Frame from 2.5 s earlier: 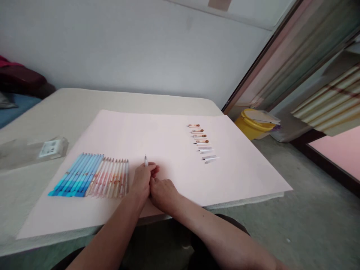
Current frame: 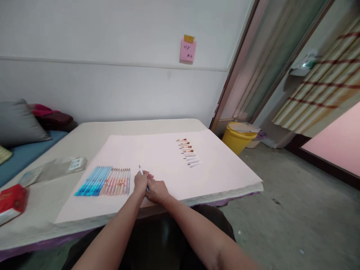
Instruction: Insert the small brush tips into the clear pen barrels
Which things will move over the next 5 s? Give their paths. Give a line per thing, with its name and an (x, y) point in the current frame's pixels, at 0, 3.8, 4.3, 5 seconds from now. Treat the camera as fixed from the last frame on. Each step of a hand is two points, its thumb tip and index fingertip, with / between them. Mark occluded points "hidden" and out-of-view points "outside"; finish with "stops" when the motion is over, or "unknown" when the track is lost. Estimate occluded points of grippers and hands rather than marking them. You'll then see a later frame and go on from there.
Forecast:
pale lavender pen: (143, 177) hidden hidden (132, 179)

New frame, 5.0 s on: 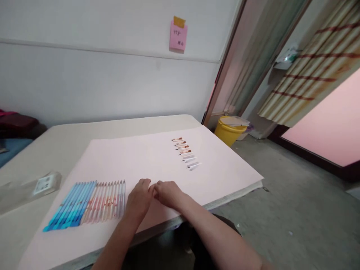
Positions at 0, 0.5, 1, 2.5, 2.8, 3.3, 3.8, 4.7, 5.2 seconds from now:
translucent rear pen barrel: (192, 163) (193, 164) (182, 168) (144, 182) stops
pale lavender pen grip section: (192, 169) hidden hidden (155, 186) (155, 185) (149, 189) (138, 183) (130, 181) (129, 179)
thin white pen refill: (194, 165) hidden hidden (157, 180) (155, 181) (152, 185) (154, 183) (144, 188) (142, 187)
left hand: (152, 185)/(152, 185) (156, 191)/(156, 190) (159, 190)/(159, 188) (142, 181)/(138, 178) (145, 182)/(144, 180) (150, 183)/(149, 182) (135, 178)/(134, 179) (127, 177)/(125, 177) (132, 175)/(131, 174)
right hand: (156, 193)/(156, 189) (198, 166)/(194, 162) (189, 171)/(186, 170) (161, 187)/(162, 184) (158, 187)/(158, 183) (153, 186)/(153, 185) (162, 185)/(161, 185) (151, 191)/(151, 189) (150, 190)/(151, 190)

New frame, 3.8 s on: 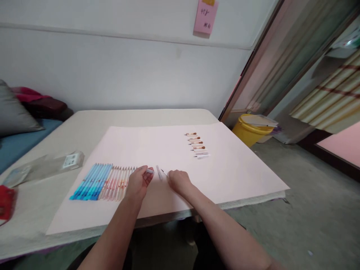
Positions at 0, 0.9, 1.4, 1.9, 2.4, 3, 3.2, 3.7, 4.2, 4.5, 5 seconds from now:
translucent rear pen barrel: (159, 173) (159, 173) (159, 173) (159, 173) (159, 173) (159, 173) (156, 172) (151, 175) stops
pale lavender pen grip section: (150, 171) (142, 169) (141, 167) (147, 166) (146, 166) (131, 164) (133, 165) (123, 165) (127, 164) (127, 163) (137, 165)
thin white pen refill: (165, 173) (154, 177) (153, 175) (155, 173) (154, 174) (142, 169) (143, 169) (136, 168) (139, 168) hidden hidden
left hand: (147, 166)/(146, 167) (140, 164)/(139, 164) (145, 163)/(144, 162) (155, 166)/(154, 168) (153, 166)/(152, 168) (141, 164)/(139, 165) (141, 164)/(139, 166) (132, 164)/(131, 165) (136, 163)/(134, 165) (135, 163)/(134, 164) (144, 164)/(143, 165)
right hand: (172, 177)/(172, 176) (162, 180)/(161, 179) (161, 179)/(161, 180) (162, 177)/(160, 177) (163, 177)/(159, 179) (166, 169)/(165, 170) (161, 176)/(164, 173) (160, 178)/(161, 176) stops

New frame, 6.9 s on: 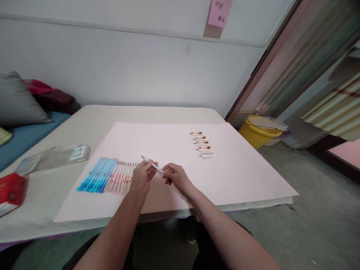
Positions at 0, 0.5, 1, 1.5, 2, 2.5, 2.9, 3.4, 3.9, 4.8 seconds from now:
left hand: (153, 161)/(152, 162) (153, 160)/(153, 161) (151, 159)/(149, 161) (149, 159)/(147, 159) (150, 159)/(150, 157) (150, 159)/(149, 158) (146, 157)/(146, 157) stops
right hand: (165, 172)/(162, 172) (164, 171)/(161, 173) (164, 172)/(161, 175) (164, 173)/(161, 176) (163, 173)/(162, 175) (162, 175)/(161, 179) (162, 174)/(162, 181) (160, 174)/(157, 177) stops

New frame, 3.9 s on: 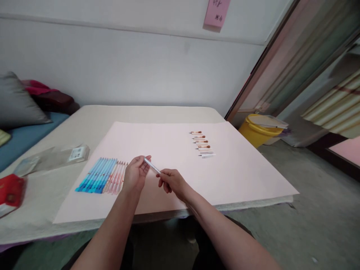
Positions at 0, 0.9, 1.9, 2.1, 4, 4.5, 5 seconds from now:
translucent rear pen barrel: (156, 170) (155, 168) (156, 170) (155, 171) hidden hidden (142, 185)
pale lavender pen grip section: (146, 159) (145, 157) (147, 159) (146, 161) hidden hidden (143, 168)

